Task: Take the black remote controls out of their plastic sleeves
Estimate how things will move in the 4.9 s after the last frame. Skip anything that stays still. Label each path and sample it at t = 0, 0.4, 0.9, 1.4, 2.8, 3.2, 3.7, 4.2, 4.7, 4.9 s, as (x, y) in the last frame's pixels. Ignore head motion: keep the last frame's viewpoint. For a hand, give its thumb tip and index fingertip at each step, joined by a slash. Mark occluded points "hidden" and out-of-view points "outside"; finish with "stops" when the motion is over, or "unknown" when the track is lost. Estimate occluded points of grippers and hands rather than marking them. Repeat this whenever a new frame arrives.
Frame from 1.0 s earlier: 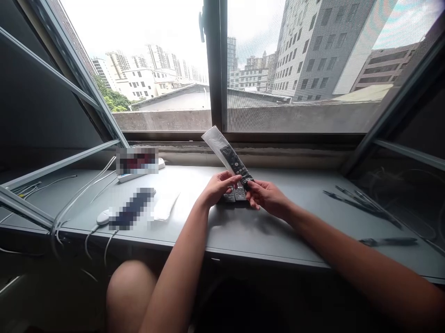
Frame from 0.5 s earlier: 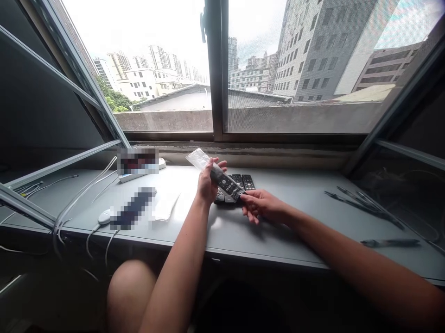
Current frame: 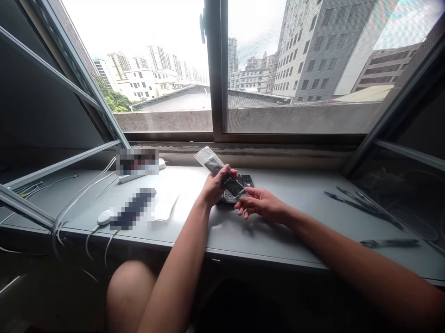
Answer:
black remote control: (227, 180) (229, 182) (228, 184) (232, 186) (233, 186) (233, 182) (237, 203) (240, 195) (236, 180) (237, 182)
clear plastic sleeve: (220, 172) (224, 176) (226, 183) (231, 185) (234, 187) (232, 181) (237, 202) (240, 193) (236, 179) (237, 180)
left hand: (229, 165)/(232, 171) (230, 166)/(233, 170) (219, 161)/(225, 164) (235, 170)/(241, 176) (231, 171)/(234, 164) (225, 165)/(234, 166) (242, 179)/(253, 190) (243, 181)/(257, 184) (237, 174)/(243, 168) (240, 176)/(245, 171)
right hand: (241, 199)/(238, 199) (242, 195)/(244, 202) (242, 203)/(239, 204) (241, 199)/(238, 205) (244, 187)/(236, 199) (240, 203)/(233, 215) (236, 219)/(233, 223) (242, 203)/(238, 208) (247, 184)/(244, 180) (242, 190)/(242, 183)

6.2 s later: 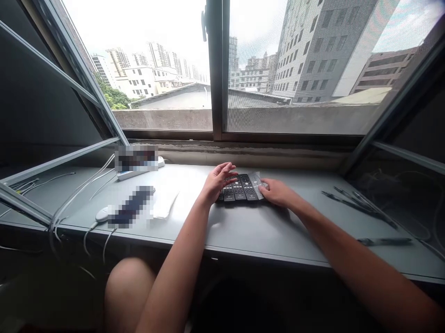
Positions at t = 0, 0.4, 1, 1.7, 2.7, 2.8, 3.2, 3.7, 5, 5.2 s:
black remote control: (248, 187) (248, 187) (248, 187) (249, 184) (238, 178) (237, 179) (239, 178) (241, 179) (250, 188) (246, 192)
clear plastic sleeve: hidden hidden hidden hidden hidden hidden hidden (181, 191) (217, 165) (222, 169)
left hand: (232, 164)/(232, 165) (222, 160)/(226, 163) (228, 175)/(230, 177) (228, 182)/(230, 180) (226, 165)/(225, 162) (221, 165)/(225, 164) (199, 175)/(189, 174) (197, 177)/(188, 180) (211, 164)/(210, 152) (218, 166)/(217, 153)
right hand: (260, 187)/(258, 182) (258, 182)/(258, 180) (248, 198)/(246, 184) (250, 191)/(244, 183) (243, 192)/(242, 170) (243, 192)/(242, 171) (244, 191)/(241, 174) (245, 190)/(242, 174) (242, 199)/(237, 194) (241, 204)/(235, 200)

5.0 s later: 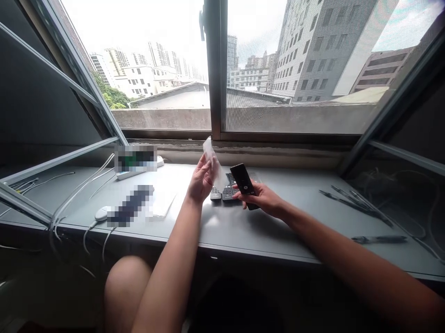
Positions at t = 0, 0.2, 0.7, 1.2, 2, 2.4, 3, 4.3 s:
black remote control: (245, 187) (242, 191) (237, 190) (235, 193) (254, 179) stops
clear plastic sleeve: (215, 165) (220, 169) (208, 167) (210, 165) (208, 170) (215, 170) stops
left hand: (209, 164)/(208, 152) (216, 166)/(215, 153) (200, 162)/(199, 155) (217, 162)/(216, 160) (202, 160)/(210, 160) (213, 165)/(216, 165) stops
right hand: (239, 198)/(234, 193) (239, 203)/(232, 199) (238, 203)/(233, 202) (236, 204)/(228, 197) (255, 171)/(243, 177) (259, 173)/(247, 173) (256, 175)/(246, 175) (257, 171)/(248, 171)

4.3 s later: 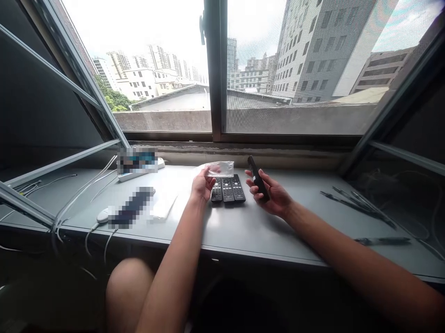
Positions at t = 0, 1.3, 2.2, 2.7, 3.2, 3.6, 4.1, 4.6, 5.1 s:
black remote control: (258, 179) (259, 184) (258, 181) (253, 185) (256, 184) (257, 185) (258, 185) (255, 191) (254, 191)
right hand: (258, 172)/(249, 173) (254, 174)/(244, 178) (256, 174)/(248, 178) (255, 176)/(244, 178) (258, 173)/(244, 177) (257, 174)/(243, 180) (256, 176)/(245, 180) (253, 178)/(239, 180) (251, 181)/(241, 182)

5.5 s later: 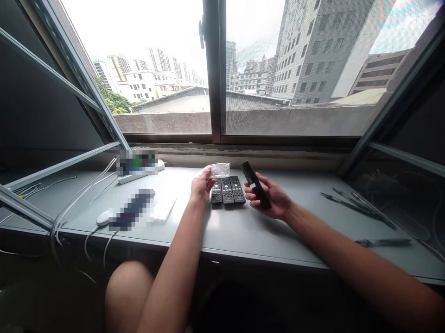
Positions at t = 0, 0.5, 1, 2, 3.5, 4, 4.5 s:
black remote control: (256, 185) (252, 189) (249, 188) (249, 188) (242, 180) (243, 186) (240, 188)
left hand: (210, 168)/(210, 169) (210, 168)/(209, 169) (210, 168)/(210, 169) (209, 168)/(210, 170) (213, 165)/(209, 164) (214, 165)/(211, 165) (228, 171)/(228, 168)
right hand: (254, 177)/(246, 182) (253, 179)/(241, 182) (252, 180)/(241, 184) (245, 193)/(239, 187) (247, 185)/(249, 193) (244, 188)/(248, 198) (242, 190)/(244, 198)

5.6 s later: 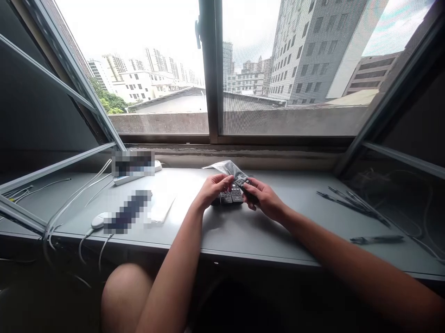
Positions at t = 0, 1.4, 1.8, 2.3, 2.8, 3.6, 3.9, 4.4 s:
black remote control: (241, 184) (224, 187) (225, 184) (223, 189) (225, 183) (216, 190) stops
clear plastic sleeve: (226, 170) (213, 173) (216, 173) (217, 178) (216, 169) (207, 181) (207, 181) (213, 182)
left hand: (234, 177)/(231, 187) (217, 166)/(220, 173) (225, 169)/(226, 179) (221, 166)/(220, 171) (228, 169)/(230, 173) (203, 162)/(206, 163) (206, 163)/(208, 164) (214, 165)/(215, 165)
right hand: (244, 184)/(241, 185) (236, 202)/(241, 208) (236, 200)/(238, 206) (233, 205)/(235, 210) (233, 201)/(234, 205) (231, 210)/(226, 200) (231, 209)/(226, 201) (229, 206)/(229, 203)

